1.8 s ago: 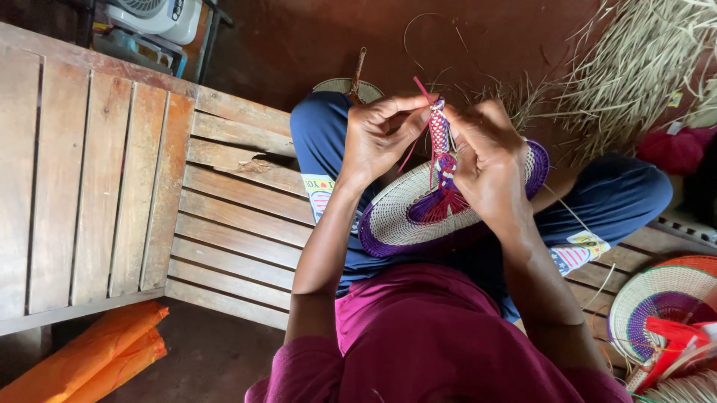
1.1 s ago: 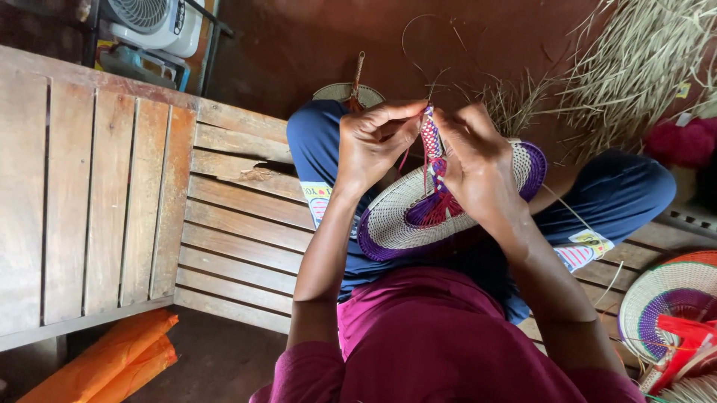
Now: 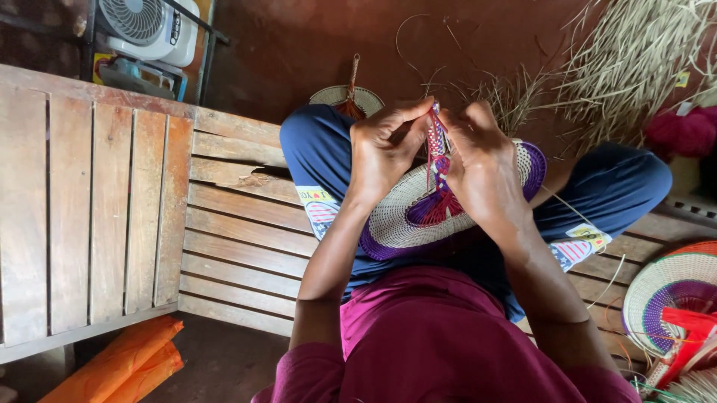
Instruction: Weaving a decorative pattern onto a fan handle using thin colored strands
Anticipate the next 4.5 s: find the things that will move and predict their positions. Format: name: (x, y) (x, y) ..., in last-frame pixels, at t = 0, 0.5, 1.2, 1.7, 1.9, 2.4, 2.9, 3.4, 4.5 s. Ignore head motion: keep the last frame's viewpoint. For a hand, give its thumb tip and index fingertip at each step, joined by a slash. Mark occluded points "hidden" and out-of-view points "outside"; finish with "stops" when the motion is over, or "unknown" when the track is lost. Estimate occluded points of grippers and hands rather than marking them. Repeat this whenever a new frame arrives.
purple and cream woven fan: (447, 195) (452, 193) (463, 193) (465, 194) (466, 194) (467, 195) (472, 197) stops
left hand: (427, 118)/(431, 100) (439, 115)/(438, 92) (442, 111)/(443, 98) (446, 109)/(445, 98) (445, 111)/(446, 100) (445, 111)/(445, 98) (452, 113)/(452, 102) stops
right hand: (464, 133)/(442, 113) (463, 121)/(450, 108) (471, 121)/(453, 117) (476, 122)/(456, 115) (476, 126)/(454, 115) (475, 129)/(454, 120) (477, 123)/(464, 119) (487, 125)/(470, 122) (469, 121)/(467, 125)

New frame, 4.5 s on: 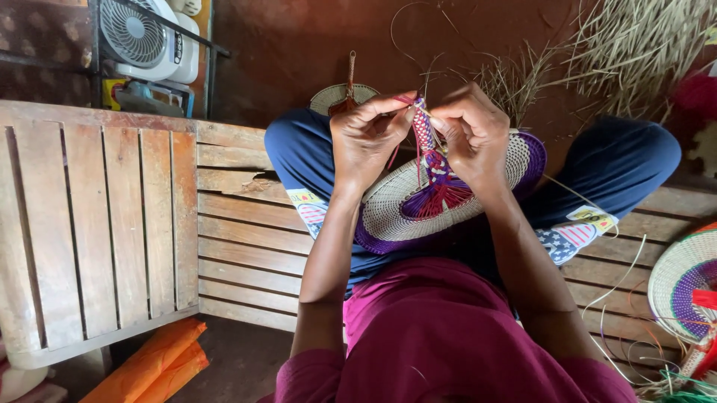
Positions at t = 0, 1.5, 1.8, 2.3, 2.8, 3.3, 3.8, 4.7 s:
purple and cream woven fan: (444, 188) (437, 190) (436, 189) (434, 187) (434, 185) (430, 186) (434, 186) (442, 185)
left hand: (417, 110)/(410, 98) (406, 102)/(405, 90) (401, 101)/(393, 92) (402, 86)/(394, 90) (421, 126)/(419, 130) (396, 97)/(387, 102) (405, 94)/(398, 100) (417, 96)/(408, 101)

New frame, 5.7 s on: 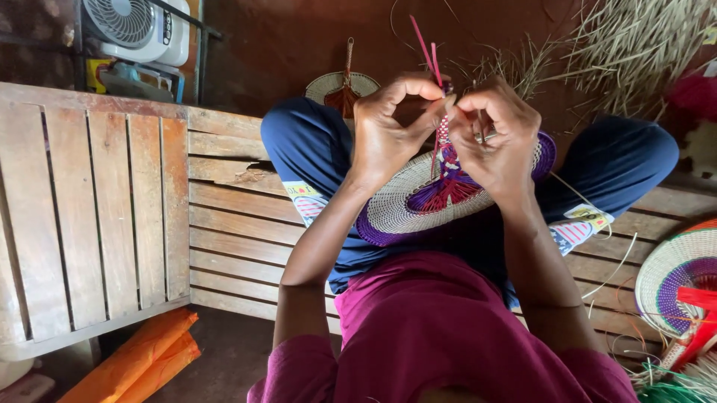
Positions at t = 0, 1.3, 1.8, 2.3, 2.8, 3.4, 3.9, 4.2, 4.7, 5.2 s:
left hand: (448, 101)/(439, 94) (423, 95)/(417, 87) (424, 98)/(419, 89) (427, 98)/(421, 88) (418, 100)/(413, 89) (419, 109)/(414, 100) (429, 92)/(420, 103) (432, 113)/(434, 111) (428, 87)/(421, 86) (430, 89)/(425, 90)
right hand: (457, 110)/(459, 119) (441, 118)/(436, 108) (445, 117)/(431, 108) (450, 117)/(426, 110) (440, 117)/(428, 121) (459, 120)/(433, 125) (444, 104)/(429, 102) (448, 105)/(433, 102) (467, 105)/(437, 107) (478, 117)/(441, 112)

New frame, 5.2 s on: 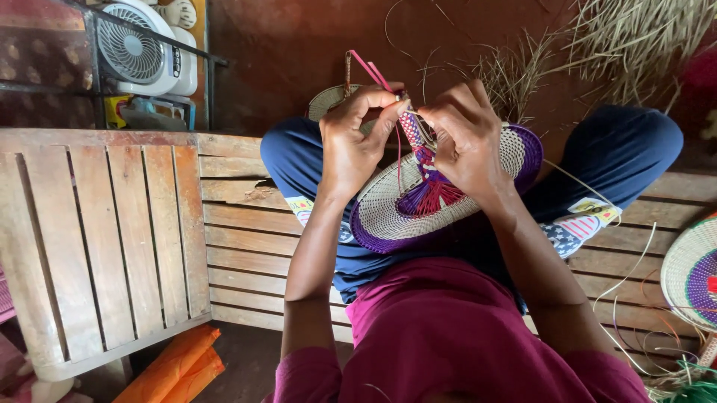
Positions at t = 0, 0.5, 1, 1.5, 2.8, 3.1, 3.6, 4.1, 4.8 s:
left hand: (405, 103)/(400, 104) (417, 103)/(411, 106) (417, 108)/(411, 109) (421, 119)/(391, 83) (415, 106)/(407, 89) (415, 105)/(407, 88) (412, 110)/(404, 91) (409, 114)/(404, 95) (425, 123)/(414, 131)
right hand: (458, 124)/(421, 122) (458, 114)/(445, 114) (426, 125)/(427, 114) (439, 134)/(441, 142) (434, 133)/(423, 121) (434, 132)/(421, 121) (439, 131)/(425, 123) (441, 119)/(427, 127) (443, 121)/(428, 124)

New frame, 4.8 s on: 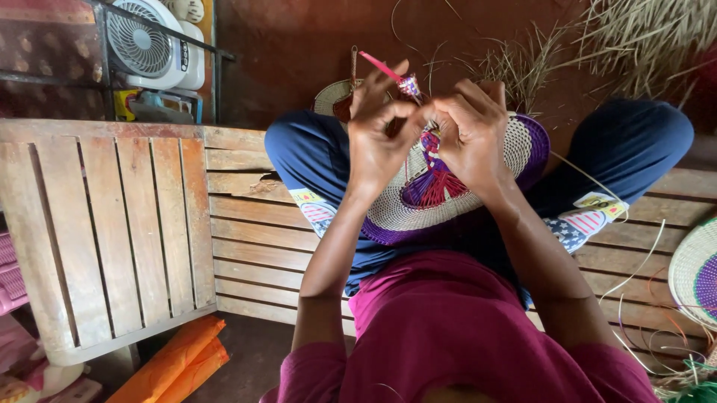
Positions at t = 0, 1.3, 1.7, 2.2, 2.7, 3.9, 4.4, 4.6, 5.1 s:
purple and cream woven fan: (448, 178) (448, 179) (449, 176) (451, 176) (458, 176) (463, 174) (463, 177) (460, 178) (442, 179)
left hand: (431, 111)/(420, 120) (426, 122)/(421, 111) (413, 97)/(402, 96) (420, 111)/(411, 113) (413, 94)/(404, 97) (425, 90)/(418, 92) (423, 93)/(418, 96) (427, 99)/(419, 104) (417, 104)/(407, 103)
right hand: (450, 110)/(434, 113) (432, 108)/(431, 118) (427, 104)/(425, 110) (426, 105)/(427, 110) (448, 103)/(432, 114) (459, 112)/(459, 111) (469, 106)/(473, 91) (470, 114)/(446, 110) (427, 108)/(421, 118)

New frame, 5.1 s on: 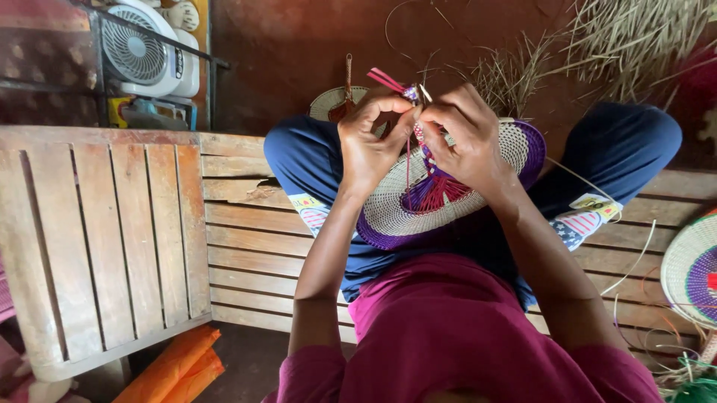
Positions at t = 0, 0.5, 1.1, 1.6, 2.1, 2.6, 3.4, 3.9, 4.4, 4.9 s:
purple and cream woven fan: (444, 182) (407, 179) (376, 200) (369, 200) stops
left hand: (418, 109)/(408, 109) (370, 103)/(349, 79) (350, 140)/(328, 126) (343, 139)/(323, 122) (327, 136)/(318, 116) (315, 122)/(318, 114) (343, 152)/(335, 151) (304, 117)/(304, 115) (306, 118)/(307, 118) (317, 119)/(317, 119)
right hand: (428, 113)/(423, 123) (447, 116)/(428, 112) (359, 147)/(336, 140) (361, 143)/(332, 136) (363, 136)/(339, 132) (360, 123)/(338, 130) (353, 130)/(351, 123) (346, 123)/(332, 130) (363, 114)/(344, 126) (362, 116)/(347, 131)

